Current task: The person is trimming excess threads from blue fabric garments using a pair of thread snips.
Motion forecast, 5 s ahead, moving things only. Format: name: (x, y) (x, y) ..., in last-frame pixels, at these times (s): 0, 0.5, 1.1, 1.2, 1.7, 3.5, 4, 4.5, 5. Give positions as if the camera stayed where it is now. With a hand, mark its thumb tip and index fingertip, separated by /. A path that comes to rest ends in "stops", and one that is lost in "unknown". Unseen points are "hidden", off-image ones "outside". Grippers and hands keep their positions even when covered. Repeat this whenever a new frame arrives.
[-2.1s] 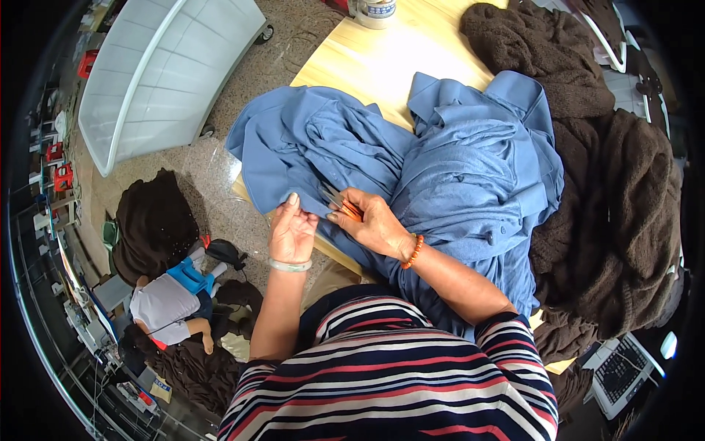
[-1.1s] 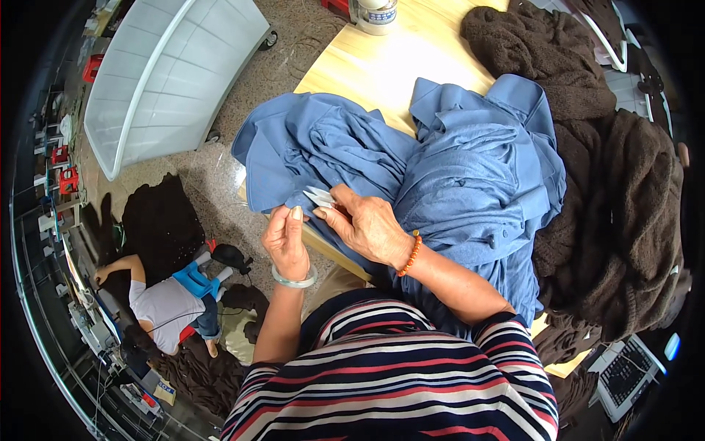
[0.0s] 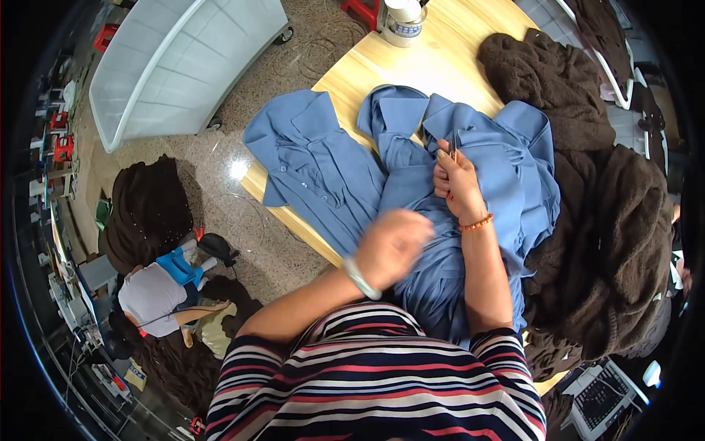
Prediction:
orange-handled thread snips: (454, 149) (420, 158) (405, 195) (399, 197) (339, 206) (344, 220) (347, 217) (352, 211) (350, 211)
left hand: (418, 235)/(423, 232) (306, 189)/(292, 191) (284, 195)/(284, 191) (282, 197)/(283, 193) (280, 200)/(283, 193) (321, 218)/(327, 214) (325, 219)/(332, 214) (321, 218)/(326, 213) (316, 215)/(321, 212)
right hand: (436, 150)/(434, 143) (422, 165)/(420, 150) (413, 201)/(411, 192) (408, 201)/(404, 190) (337, 218)/(337, 207) (349, 234)/(359, 223) (347, 229)/(359, 223) (351, 224)/(362, 219) (341, 224)/(352, 212)

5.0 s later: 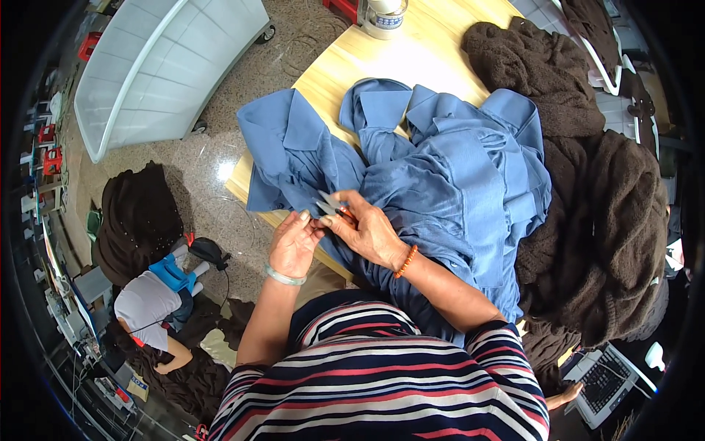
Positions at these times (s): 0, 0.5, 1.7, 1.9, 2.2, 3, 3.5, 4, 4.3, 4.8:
orange-handled thread snips: (336, 208) (327, 221) (320, 202) (321, 202) (322, 203) (321, 200) (297, 199) stops
left hand: (301, 214)/(306, 211) (294, 193)/(294, 195) (269, 203)/(271, 199) (273, 199)/(265, 192) (271, 202)/(266, 197) (259, 191)/(258, 179) (272, 197)/(282, 188) (275, 194)/(283, 185) stops
right hand: (327, 222)/(338, 209) (325, 232)/(333, 217) (315, 213)/(329, 206) (316, 213)/(330, 207) (318, 212)/(330, 205) (316, 211)/(329, 201) (298, 213)/(312, 199) (301, 212)/(313, 199) stops

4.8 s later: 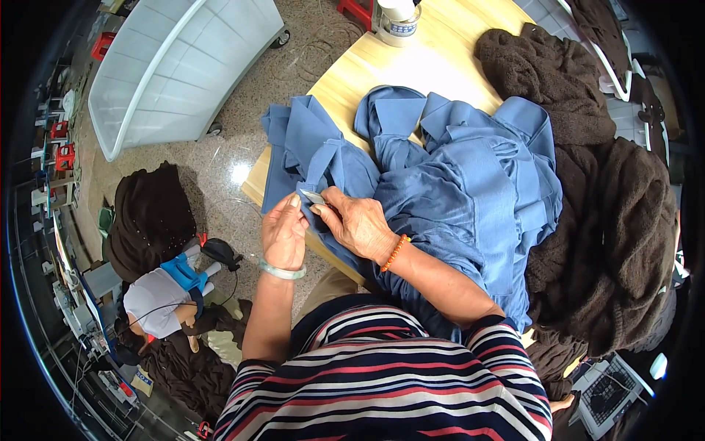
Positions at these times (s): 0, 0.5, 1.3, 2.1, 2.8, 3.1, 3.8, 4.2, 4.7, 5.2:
orange-handled thread snips: (316, 198) (319, 200) (440, 128) (365, 186) (355, 199) (351, 221) (349, 211) (351, 208) (360, 195) (328, 220)
blue collared shirt: (326, 166) (326, 168) (444, 237) hidden hidden hidden hidden hidden hidden hidden
blue collared shirt: hidden hidden (292, 194) (317, 176) (317, 178) (320, 179) (328, 178) (330, 176) (324, 176) (325, 182)
left hand: (294, 198)/(302, 188) (291, 198)/(300, 190) (482, 356)/(477, 357) (316, 181)/(334, 203) (294, 206)/(320, 207) (293, 206)/(314, 208) (296, 209)/(316, 203) (294, 208)/(317, 203) (296, 214)/(320, 210) (309, 231)/(314, 230)
right hand: (317, 210)/(329, 202) (321, 211)/(331, 202) (443, 138)/(437, 135) (356, 193)/(372, 190) (356, 207)/(359, 194) (365, 226)/(359, 213) (351, 224)/(360, 211) (352, 222)/(359, 209) (354, 210)/(365, 200) (334, 235)/(346, 225)

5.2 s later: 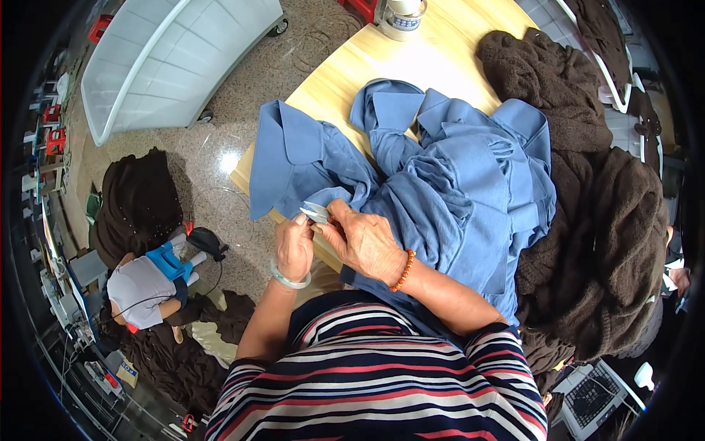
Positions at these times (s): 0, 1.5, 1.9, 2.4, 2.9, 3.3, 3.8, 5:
orange-handled thread snips: (317, 213) (324, 215) (330, 201) (327, 201) (319, 211) (310, 211) (302, 205) (439, 145)
blue collared shirt: (317, 173) (311, 162) (311, 165) (312, 161) (314, 169) (304, 161) (309, 163) (364, 153)
left hand: (297, 223)/(302, 222) (304, 195)/(302, 182) (286, 204)/(279, 193) (282, 206)/(274, 187) (287, 225)/(294, 214) (276, 208)/(271, 193) (287, 209)/(279, 189) (346, 148)/(353, 128)
right hand: (323, 228)/(336, 219) (330, 224)/(331, 213) (328, 216)/(337, 198) (326, 217)/(336, 202) (320, 224)/(332, 214) (315, 226)/(324, 210) (310, 220)/(320, 207) (439, 148)/(428, 156)

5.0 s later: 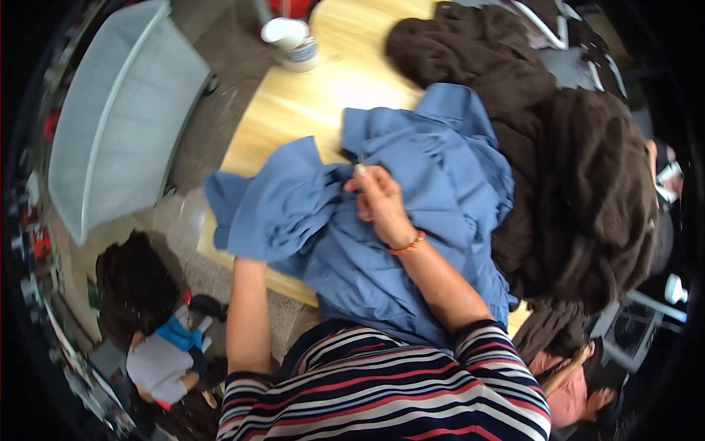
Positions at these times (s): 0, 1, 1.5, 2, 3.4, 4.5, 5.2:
orange-handled thread snips: (361, 165) (479, 177) (505, 231) (343, 170) (348, 218) (424, 222) hidden
blue collared shirt: (289, 204) (383, 235) (405, 260) hidden hidden hidden hidden
pile of blue shirts: (430, 204) (430, 204) (430, 204) (430, 204) (430, 204) (425, 233) (407, 239)
left hand: (278, 200)/(278, 179) (378, 303)/(373, 283) (331, 301)/(339, 281) (215, 215)/(233, 195) (317, 230)/(322, 213) (300, 247)/(309, 216) (324, 216)/(329, 203)
right hand: (361, 169)/(355, 179) (447, 198)/(445, 186) (488, 236)/(484, 234) (332, 183)/(325, 175) (358, 229)/(358, 219) (426, 227)/(415, 220) (452, 206)/(449, 201)

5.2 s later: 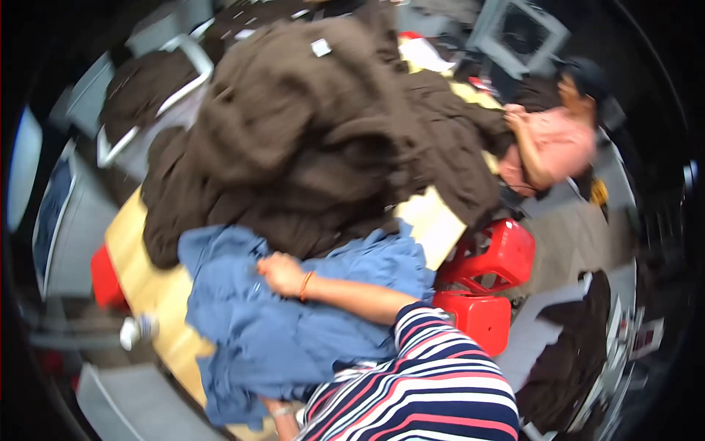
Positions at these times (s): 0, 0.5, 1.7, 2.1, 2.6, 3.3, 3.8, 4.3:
orange-handled thread snips: hidden hidden hidden hidden hidden (239, 345) (140, 310) (131, 314)
pile of blue shirts: (292, 309) (268, 333) (253, 367) (247, 370) (210, 360) (203, 348) (199, 354) (199, 354)
left hand: (253, 359)/(250, 349) (256, 390)/(257, 376) (290, 418)/(281, 403) (272, 390)/(266, 375) (234, 392)/(231, 377) (182, 366)/(163, 366) (183, 350)/(167, 342) (174, 367)/(163, 358)
right hand: (262, 275)/(259, 275) (236, 357)/(229, 354) (215, 360)/(212, 361) (187, 377)/(189, 378) (171, 319)/(170, 314) (247, 346)/(222, 331) (144, 316)/(143, 307) (129, 308)/(130, 303)

